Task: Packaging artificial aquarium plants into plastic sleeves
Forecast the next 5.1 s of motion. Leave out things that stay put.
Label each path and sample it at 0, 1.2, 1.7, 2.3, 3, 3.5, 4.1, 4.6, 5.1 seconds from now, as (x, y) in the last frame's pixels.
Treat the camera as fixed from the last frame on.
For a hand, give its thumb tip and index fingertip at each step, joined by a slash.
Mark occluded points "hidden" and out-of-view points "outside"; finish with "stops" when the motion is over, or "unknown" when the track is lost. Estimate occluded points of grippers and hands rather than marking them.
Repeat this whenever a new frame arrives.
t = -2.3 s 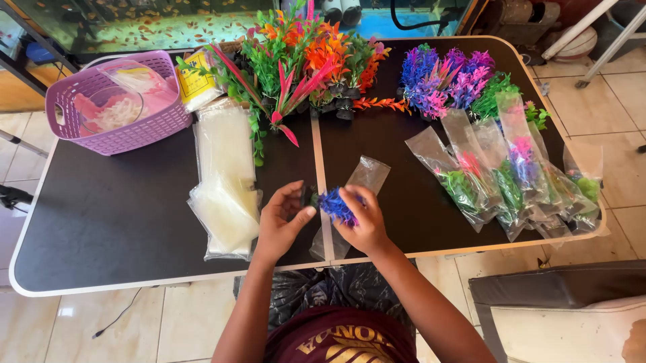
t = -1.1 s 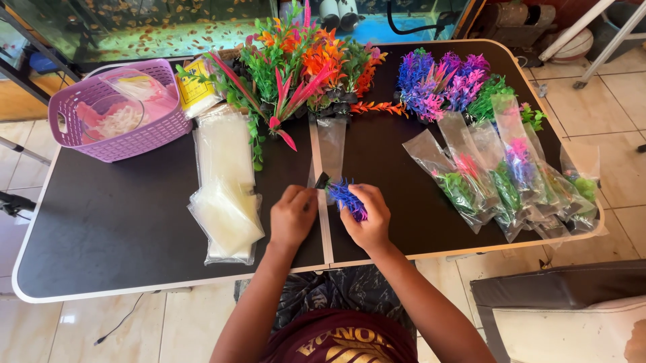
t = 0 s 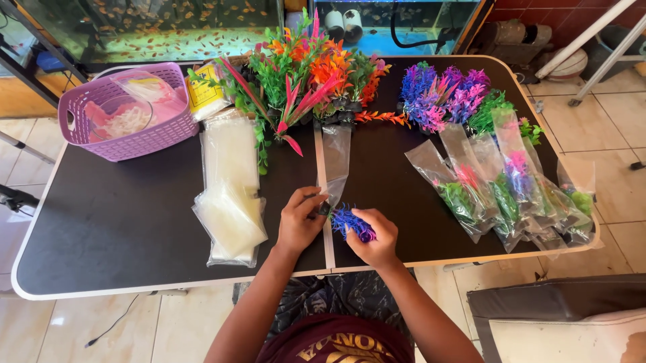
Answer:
blue and pink artificial plant: (349, 222) (347, 213) (344, 213) (343, 213) (335, 216) (344, 218) (348, 214) stops
clear plastic sleeve: (335, 164) (330, 164) (327, 164) (327, 163) (319, 167) (313, 168) (318, 165) stops
left hand: (322, 206)/(326, 196) (323, 204)/(328, 205) (328, 203)/(330, 199) (329, 205)/(333, 197) (324, 205)/(330, 206) (330, 210)/(337, 210) (331, 210)/(338, 212) (333, 212)/(340, 213) (339, 213)/(342, 196)
right hand: (349, 225)/(352, 212) (348, 217)/(350, 209) (345, 218)/(344, 212) (347, 217)/(345, 213) (342, 221)/(334, 221) (343, 219)/(344, 215) (347, 215)/(347, 204) stops

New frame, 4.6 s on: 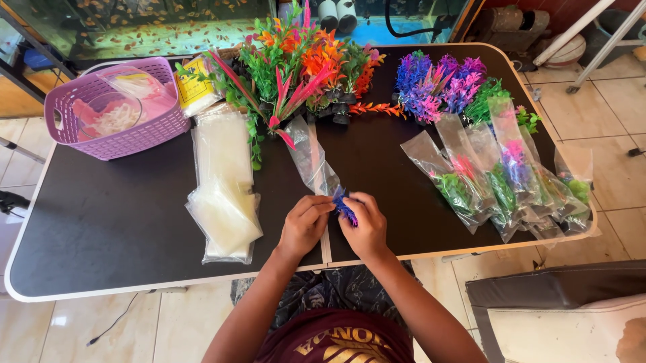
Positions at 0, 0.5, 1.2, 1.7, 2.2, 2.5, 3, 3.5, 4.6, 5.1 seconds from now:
clear plastic sleeve: (311, 158) (314, 157) (316, 162) (311, 162) (311, 163) (310, 164) (311, 164) (311, 166) (318, 157) (325, 160)
left hand: (328, 206)/(336, 207) (335, 207)/(338, 190) (329, 198)/(330, 194) (330, 200)/(327, 191) (324, 199)/(328, 190) (329, 202)/(331, 195) (330, 202)/(330, 194) (331, 203)/(332, 197) (328, 194)/(308, 180) (332, 201)/(322, 183)
right hand: (346, 209)/(345, 200) (344, 208)/(346, 200) (351, 205)/(354, 195) (344, 207)/(349, 196) (348, 203)/(356, 195) (352, 199)/(360, 192) (348, 202)/(356, 194) (348, 206)/(354, 187) (340, 210)/(336, 208) (341, 210)/(336, 209)

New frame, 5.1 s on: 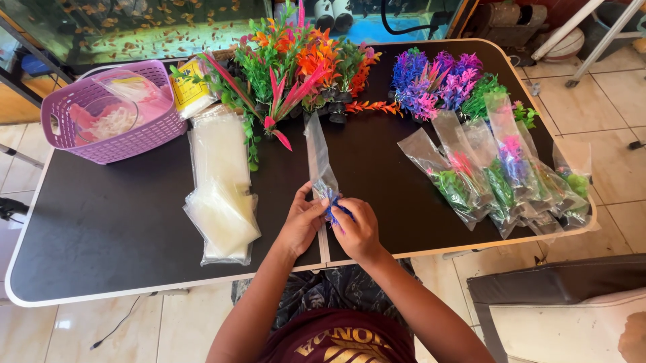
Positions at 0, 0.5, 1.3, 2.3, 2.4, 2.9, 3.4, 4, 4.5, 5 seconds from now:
blue and pink artificial plant: (331, 207) (325, 215) (324, 219) (324, 223) (323, 224) (323, 224) (322, 223) stops
clear plastic sleeve: (320, 159) (311, 157) (334, 166) (341, 168) stops
left hand: (328, 200)/(318, 182) (319, 192)/(330, 188) (324, 203)/(332, 194) (326, 206)/(335, 199) (325, 206)/(334, 200) (325, 205)/(334, 199) (324, 203)/(332, 196) (325, 204)/(332, 192) (330, 211)/(333, 192) (324, 200)/(323, 185)
right hand: (337, 210)/(332, 208) (314, 224)/(324, 208) (336, 204)/(340, 197) (337, 208)/(336, 203) (337, 209)/(336, 203) (336, 210)/(335, 204) (338, 209)/(337, 205) (336, 209)/(341, 203) (336, 201)/(336, 200) (331, 205)/(332, 206)

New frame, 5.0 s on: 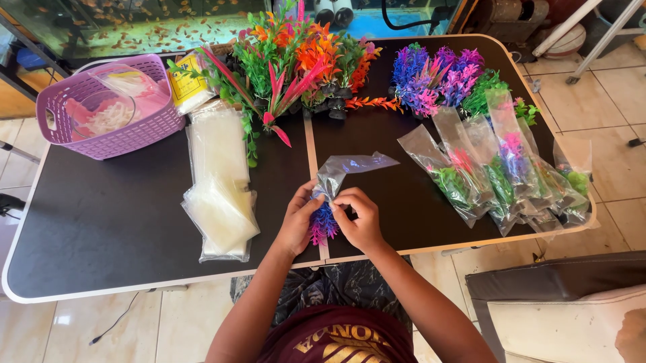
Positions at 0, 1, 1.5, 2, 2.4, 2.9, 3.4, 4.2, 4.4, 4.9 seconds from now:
blue and pink artificial plant: (323, 216) (334, 204) (336, 202) (336, 204) (341, 201) (342, 199) (337, 201) (337, 202) (343, 204) (338, 201)
clear plastic sleeve: (343, 166) (338, 154) (334, 150) (332, 151) (327, 151) (325, 156) (328, 152) stops
left hand: (323, 196)/(323, 181) (320, 194)/(324, 186) (320, 193)/(322, 184) (321, 193)/(320, 188) (322, 195)/(321, 192) (327, 200)/(327, 195) (322, 195)/(322, 192) (321, 191)/(322, 189) (334, 199)/(334, 199) (321, 192)/(321, 186)
right hand: (331, 201)/(332, 203) (329, 210)/(342, 185) (338, 200)/(348, 182) (337, 204)/(345, 185) (344, 195)/(350, 182) (339, 199)/(350, 186) (331, 201)/(344, 190) (330, 202)/(339, 193) (335, 199)/(343, 191) (341, 193)/(348, 188)

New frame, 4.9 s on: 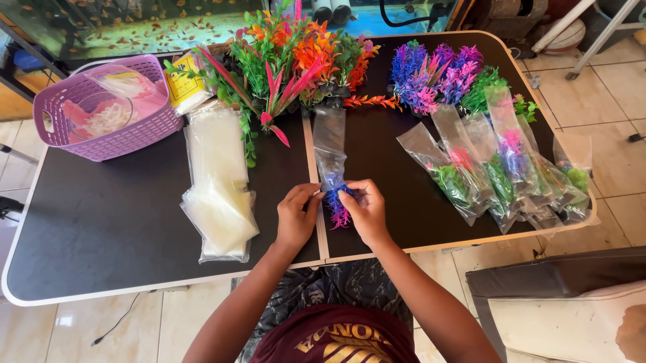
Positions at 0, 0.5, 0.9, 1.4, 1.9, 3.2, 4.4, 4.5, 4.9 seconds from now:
blue and pink artificial plant: (338, 201) (338, 203) (338, 199) (334, 202) (339, 199) (326, 205) stops
clear plastic sleeve: (329, 147) (314, 153) (312, 154) (319, 152) (314, 153) (335, 147) (344, 152) (343, 153) (348, 156)
left hand: (321, 192)/(320, 186) (324, 197)/(324, 197) (325, 196)/(325, 197) (321, 194)/(320, 195) (327, 197)/(325, 201) (330, 211)/(323, 188) (320, 201)/(318, 185) stops

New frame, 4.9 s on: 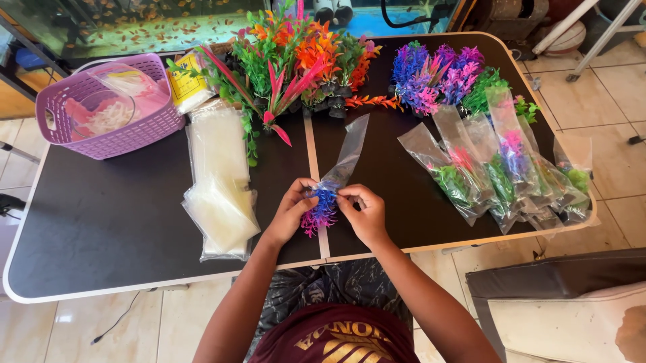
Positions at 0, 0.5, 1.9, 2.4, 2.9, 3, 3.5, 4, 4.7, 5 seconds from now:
clear plastic sleeve: (347, 154) (346, 149) (350, 153) (336, 149) (339, 148) (341, 152) (338, 151) (327, 146) (307, 156) (305, 157)
left hand: (316, 198)/(317, 187) (325, 207)/(320, 187) (328, 210)/(315, 189) (326, 204)/(312, 189) (322, 198)/(309, 189) (322, 197)/(308, 189) (313, 193)/(315, 181) (329, 206)/(317, 185) (323, 197)/(317, 189) (322, 196)/(322, 193)
right hand: (337, 198)/(338, 192) (337, 199)/(337, 195) (333, 203)/(338, 201) (331, 198)/(336, 195) (331, 198)/(331, 199) (328, 201)/(328, 201) (334, 195)/(336, 194) (332, 197)/(336, 186) (331, 206)/(339, 179) (330, 207)/(338, 179)

